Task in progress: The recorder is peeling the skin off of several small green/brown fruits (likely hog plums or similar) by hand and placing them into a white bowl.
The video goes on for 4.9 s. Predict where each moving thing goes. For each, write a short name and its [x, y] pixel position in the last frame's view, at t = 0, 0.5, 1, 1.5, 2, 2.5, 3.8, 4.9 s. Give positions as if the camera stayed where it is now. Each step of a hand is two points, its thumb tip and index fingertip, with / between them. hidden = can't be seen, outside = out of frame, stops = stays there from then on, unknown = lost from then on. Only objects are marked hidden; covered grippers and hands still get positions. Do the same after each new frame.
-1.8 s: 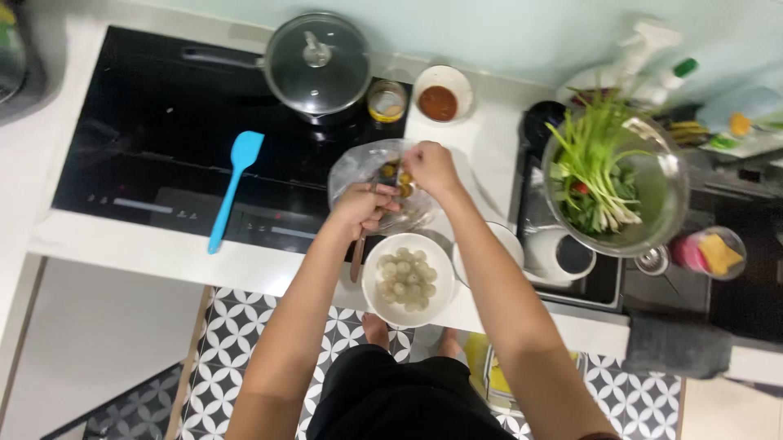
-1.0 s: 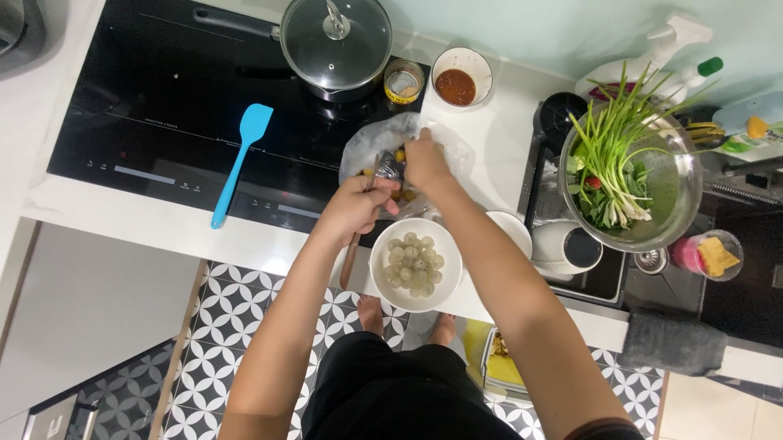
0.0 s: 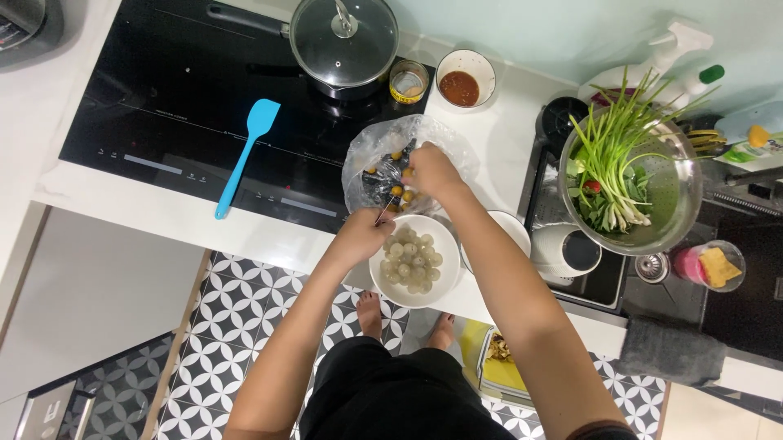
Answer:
small knife with wooden handle: [383, 213] [409, 236] [535, 368] [633, 435] [613, 429] [617, 438] [633, 435] outside
handful of small yellow-brown fruits: [409, 172] [494, 251] [568, 403] [629, 426] [634, 434] [637, 438] outside outside
small round longan fruit: hidden hidden hidden [608, 410] [613, 415] [616, 418] [629, 434] outside
left hand: [392, 223]/[392, 222] [426, 246]/[426, 238] [536, 373]/[540, 362] outside/[648, 416] outside/[617, 407] outside/[626, 414] [629, 439]/[642, 413] outside
right hand: [410, 185]/[418, 168] [501, 239]/[472, 226] [579, 385]/[552, 371] [608, 423]/[605, 396] [611, 429]/[610, 398] [615, 432]/[611, 401] [615, 436]/[623, 419] outside/[633, 420]

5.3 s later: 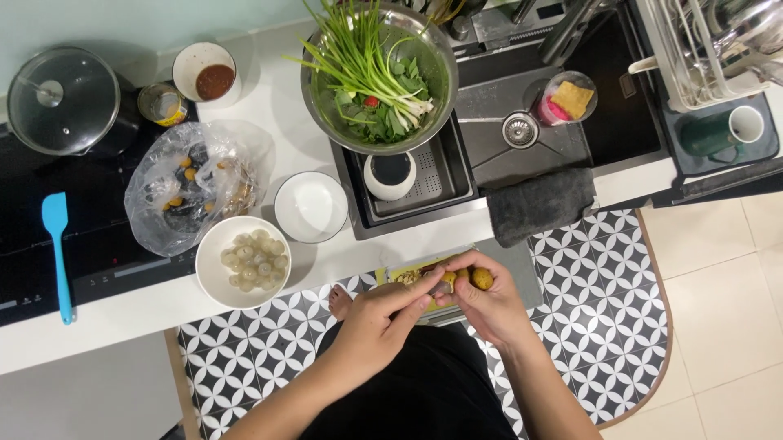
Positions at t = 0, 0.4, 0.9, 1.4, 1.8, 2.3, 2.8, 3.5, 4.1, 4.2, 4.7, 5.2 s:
small knife with wooden handle: [438, 287] [445, 285] [442, 279] [439, 274] [437, 271] [443, 280] [401, 277] hidden hidden hidden [424, 278] [410, 278]
handful of small yellow-brown fruits: [480, 279] [489, 277] [481, 265] [501, 252] [495, 262] [482, 268] [439, 259] [262, 226] [448, 259] [458, 264] [463, 269] [448, 265]
small round longan fruit: [448, 280] [457, 287] [466, 265] [474, 247] [464, 262] [453, 274] [412, 279] [238, 242] hidden hidden hidden hidden
small round longan fruit: hidden hidden hidden hidden hidden hidden hidden hidden hidden hidden [443, 267] [424, 260]
left hand: [426, 303]/[441, 269] [439, 298]/[454, 269] [437, 310]/[464, 272] [431, 308]/[445, 277] [432, 281]/[436, 257] [433, 290]/[449, 260] [388, 282]/[405, 258] [224, 258]/[226, 239] [408, 301]/[413, 288] [425, 302]/[418, 299] [422, 285]/[431, 257] [408, 295]/[414, 256]
right hand: [461, 279]/[447, 269] [471, 277]/[459, 275] [462, 269]/[461, 272] [490, 246]/[477, 237] [477, 262]/[471, 247] [458, 273]/[454, 262] [422, 279]/[417, 265] [246, 245]/[248, 238] [445, 253]/[438, 244] [457, 264]/[446, 250] [452, 275]/[445, 253] [423, 272]/[420, 251]

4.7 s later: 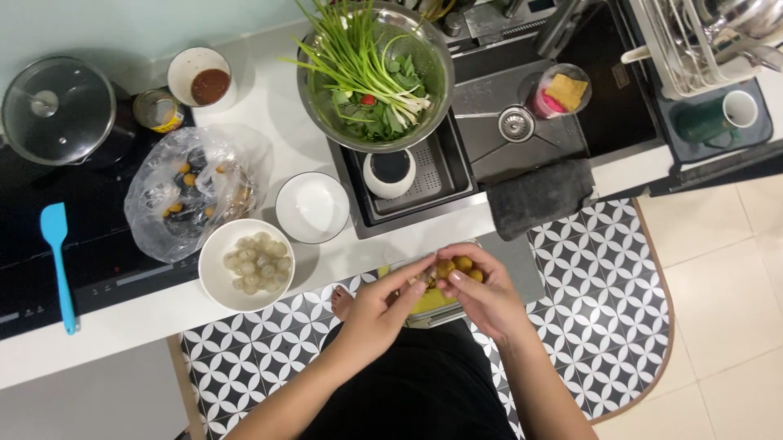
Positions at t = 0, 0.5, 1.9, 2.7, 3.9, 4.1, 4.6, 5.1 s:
small knife with wooden handle: [425, 279] [411, 279] [430, 270] hidden [458, 280] stops
handful of small yellow-brown fruits: [462, 269] [447, 265] [481, 263] [478, 268] [487, 270] [487, 272] [492, 268] [496, 268]
small round longan fruit: [443, 268] [424, 261] [457, 261] [454, 270] [464, 276] [459, 274] [466, 269] [465, 268]
left hand: [422, 286]/[431, 258] [409, 297]/[414, 258] [431, 281]/[432, 270] [423, 268]/[432, 242] [449, 291]/[464, 258] [443, 288]/[456, 258] [443, 287]/[452, 259] [450, 293]/[460, 260]
right hand: [452, 275]/[444, 254] [423, 273]/[419, 253] [470, 266]/[457, 246] [467, 272]/[455, 256] [475, 268]/[457, 262] [468, 273]/[456, 271] [468, 281]/[464, 264] [467, 280]/[468, 262]

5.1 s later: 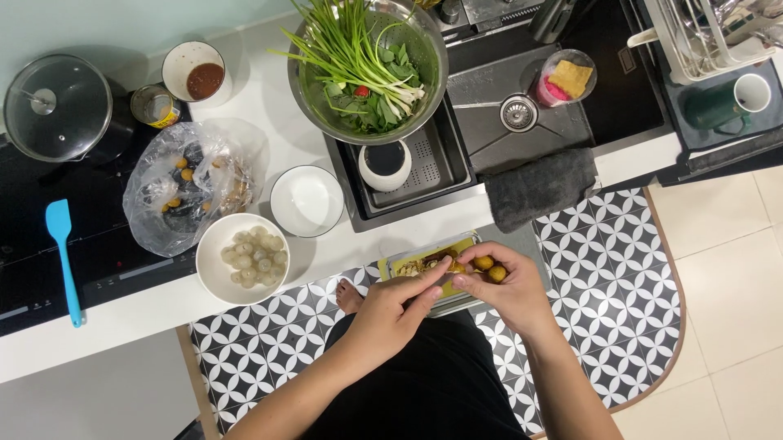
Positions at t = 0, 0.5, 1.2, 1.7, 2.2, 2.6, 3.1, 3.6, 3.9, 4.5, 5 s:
small knife with wooden handle: [444, 280] [437, 269] [442, 275] [438, 276] [450, 274] hidden hidden hidden hidden [420, 280] [417, 280]
handful of small yellow-brown fruits: [489, 268] [486, 272] [484, 266] [481, 270] [473, 257] [468, 249] [461, 238] [287, 239] [322, 246] [443, 278] [464, 275]
small round longan fruit: [456, 268] [451, 271] [455, 266] [452, 271] [464, 254] [466, 250] [438, 231] [270, 249] hidden hidden hidden
left hand: [439, 293]/[450, 260] [432, 276]/[440, 254] [442, 289]/[450, 258] [435, 282]/[448, 257] [445, 280]/[458, 259] [454, 289]/[466, 270] [443, 305]/[429, 267] [415, 298]/[414, 284] [411, 295]/[414, 289] [423, 286]/[418, 294] [414, 296]/[424, 258]
right hand: [460, 280]/[461, 261] [456, 285]/[458, 267] [461, 277]/[467, 261] [459, 281]/[459, 261] [477, 256]/[462, 251] [477, 253]/[465, 248] [446, 235]/[444, 223] [264, 249]/[271, 246] [299, 253]/[304, 247] [443, 277]/[434, 270] [442, 274]/[434, 248]

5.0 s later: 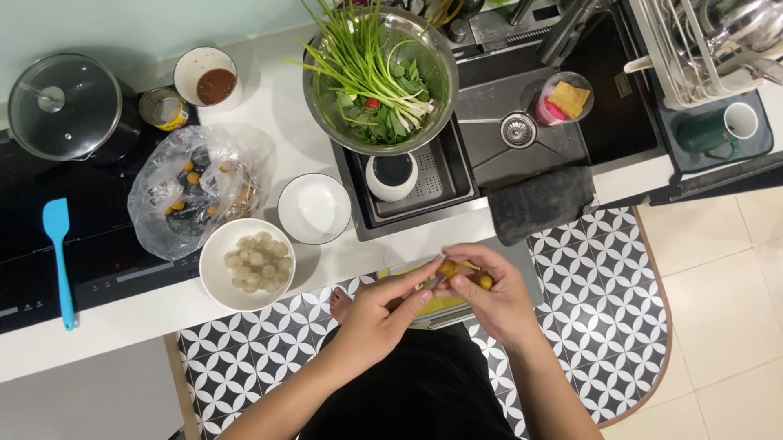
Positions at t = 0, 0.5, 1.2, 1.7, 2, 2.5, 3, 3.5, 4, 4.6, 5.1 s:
small knife with wooden handle: [432, 282] [431, 279] [445, 278] [450, 267] [376, 362] [417, 323] [462, 279] [458, 280] [449, 278] [448, 270] [448, 265]
handful of small yellow-brown fruits: [477, 279] [483, 284] [494, 291] [492, 290] [494, 296] [508, 278] [499, 283] [496, 282] [494, 274] [492, 265] [496, 262]
small round longan fruit: [448, 268] [447, 263] [460, 268] [462, 262] [455, 273] [480, 263] [471, 272] [466, 271] [458, 280] [486, 247] [475, 257]
left hand: [429, 299]/[438, 261] [427, 294]/[434, 254] [441, 286]/[453, 258] [448, 276]/[459, 248] [435, 259]/[444, 241] [441, 282]/[445, 269] [451, 297]/[469, 259] [447, 295]/[461, 259] [434, 292]/[451, 261] [421, 288]/[434, 257] [444, 279]/[449, 249]
right hand: [455, 278]/[447, 251] [445, 276]/[442, 247] [457, 277]/[457, 250] [456, 269]/[466, 257] [458, 283]/[460, 263] [494, 265]/[476, 249] [474, 272]/[456, 264] [473, 271]/[456, 263] [463, 274]/[452, 279] [503, 241]/[482, 244] [487, 266]/[475, 247]

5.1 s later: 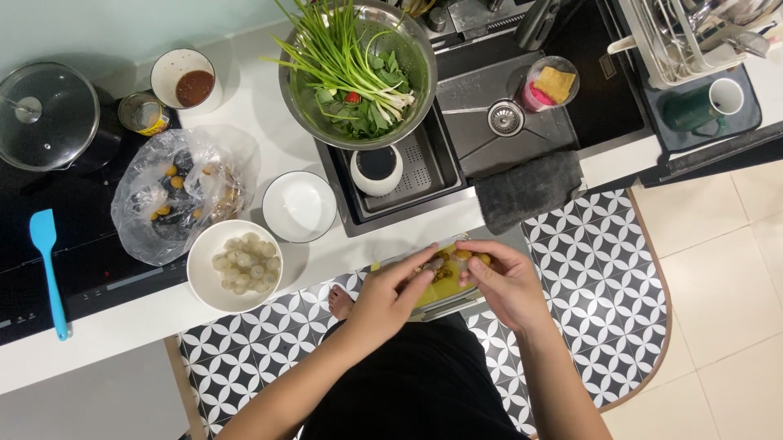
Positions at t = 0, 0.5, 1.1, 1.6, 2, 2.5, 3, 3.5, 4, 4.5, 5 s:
handful of small yellow-brown fruits: [482, 259] [475, 270] [475, 276] [467, 269] [426, 264] [378, 258] [454, 265] [453, 261] [452, 260] [450, 260] [466, 264]
small round longan fruit: [461, 255] [453, 269] [451, 282] [453, 274] hidden hidden hidden hidden hidden hidden hidden
left hand: [431, 278]/[436, 248] [432, 292]/[444, 260] [425, 301]/[443, 266] [417, 275]/[429, 252] [431, 290]/[425, 280] [421, 290]/[422, 279] [432, 295]/[442, 261] [435, 287]/[443, 256] [435, 280]/[445, 254] [432, 270]/[445, 249] [437, 281]/[437, 261]
right hand: [473, 264]/[461, 245] [461, 275]/[456, 258] [449, 298]/[447, 277] [460, 286]/[458, 265] [337, 257]/[335, 254] [386, 254]/[377, 242] [456, 280]/[456, 254] [450, 275]/[452, 250] [444, 271]/[457, 256] [452, 273]/[462, 259] [480, 262]/[464, 250]

